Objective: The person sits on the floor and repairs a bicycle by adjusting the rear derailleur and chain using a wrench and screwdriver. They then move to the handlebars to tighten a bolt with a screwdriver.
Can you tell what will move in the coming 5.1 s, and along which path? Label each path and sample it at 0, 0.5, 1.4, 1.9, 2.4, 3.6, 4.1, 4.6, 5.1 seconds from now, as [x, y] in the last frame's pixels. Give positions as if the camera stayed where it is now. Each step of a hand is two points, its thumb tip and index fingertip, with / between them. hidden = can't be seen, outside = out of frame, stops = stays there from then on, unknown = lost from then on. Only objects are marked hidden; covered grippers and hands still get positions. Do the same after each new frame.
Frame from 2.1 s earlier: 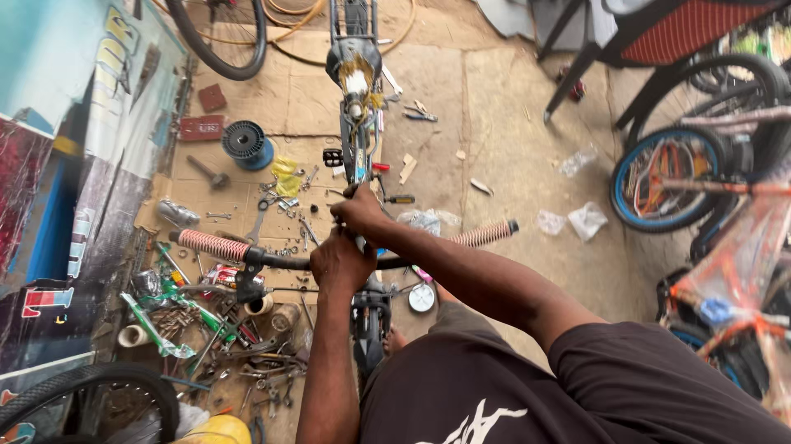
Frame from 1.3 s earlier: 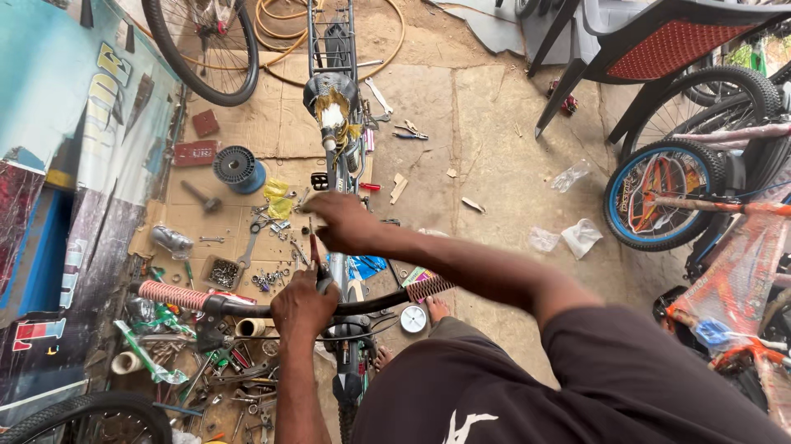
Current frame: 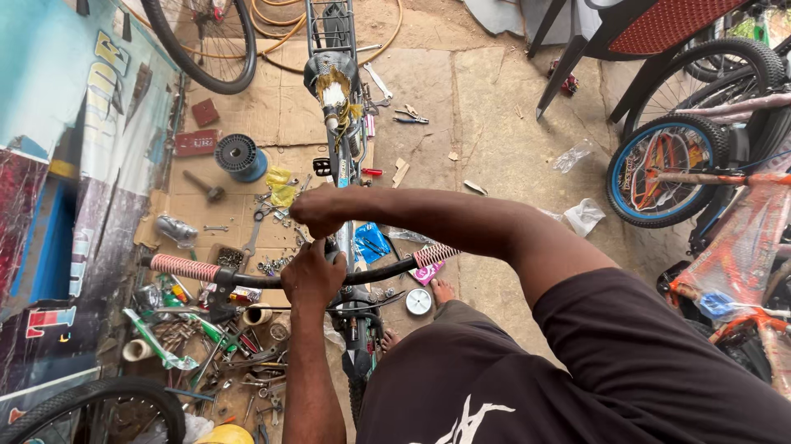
right hand: [320, 228]/[321, 223] [313, 218]/[336, 208] [307, 217]/[304, 201] [318, 233]/[308, 227] [319, 226]/[345, 220] [327, 233]/[325, 226] [314, 229]/[333, 208] [318, 233]/[314, 230] [315, 239]/[336, 233]

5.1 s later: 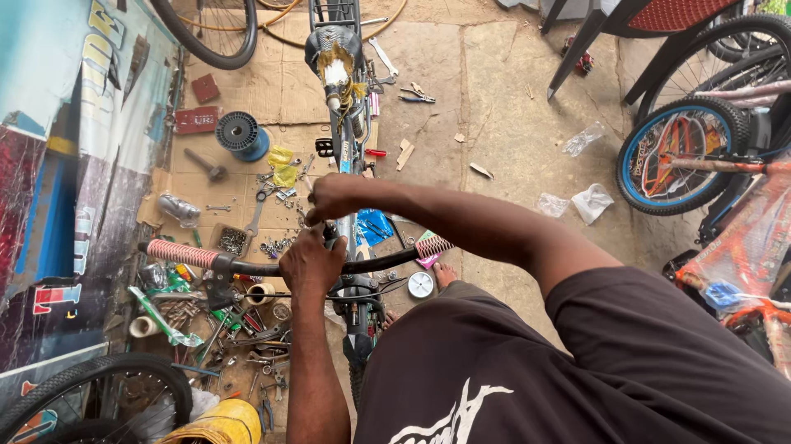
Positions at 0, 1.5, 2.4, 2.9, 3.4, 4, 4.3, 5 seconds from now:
red-handled screwdriver: hidden hidden [319, 227] [324, 223] [322, 216] [319, 207] [317, 202] [320, 197]
right hand: [313, 226]/[335, 220] [315, 219]/[319, 210] [325, 221]/[324, 216] [316, 217]/[330, 212] [327, 212]/[317, 210] [316, 213]/[310, 214] [327, 186]/[314, 174] [324, 187]/[323, 171]

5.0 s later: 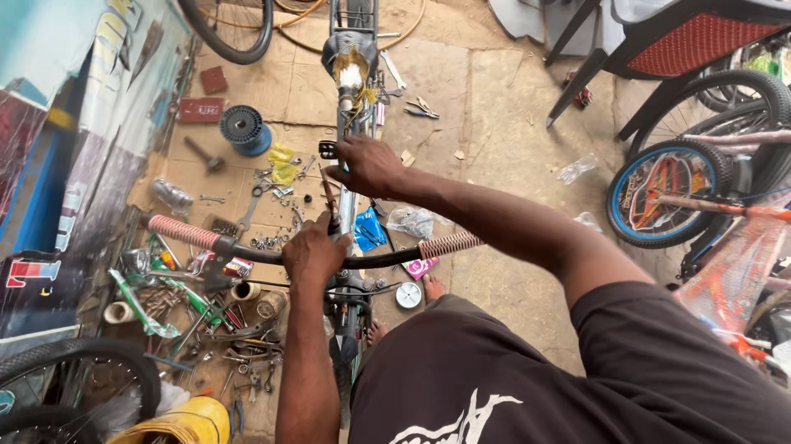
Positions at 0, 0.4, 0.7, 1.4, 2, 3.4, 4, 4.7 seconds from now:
red-handled screwdriver: [328, 190] [326, 206] [326, 195] [329, 192] [326, 186] [331, 204] stops
left hand: [350, 236]/[326, 215] [347, 235]/[326, 223] [335, 226]/[322, 217] [336, 225]/[332, 218] [329, 225]/[330, 213] [320, 224]/[314, 202] [332, 230]/[330, 224] [327, 228]/[330, 216]
right hand: [333, 180]/[333, 165] [321, 208]/[320, 209] [324, 174]/[325, 166] [327, 179]/[341, 174] [329, 169]/[324, 144] [335, 185]/[331, 200] [328, 203]/[331, 199] [323, 202]/[329, 202]

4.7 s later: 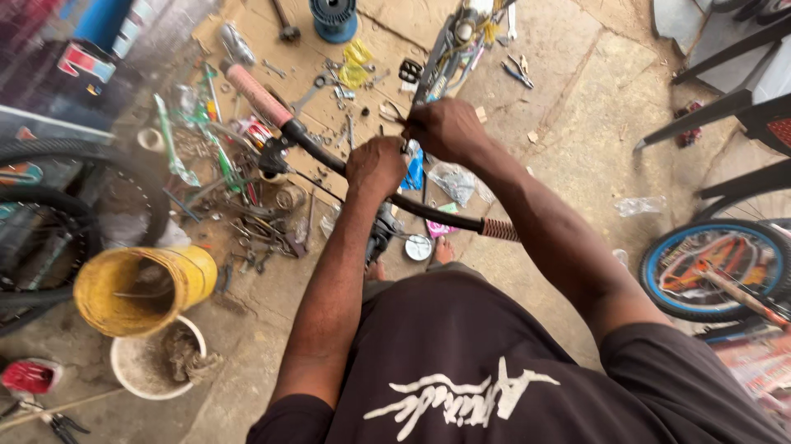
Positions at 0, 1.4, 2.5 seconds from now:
red-handled screwdriver: [408, 130] [445, 73] [471, 61]
left hand: [394, 156]/[401, 145] [366, 142]/[368, 135] [381, 141]/[380, 111]
right hand: [405, 129]/[410, 131] [464, 85]/[456, 87] [469, 83]/[462, 86]

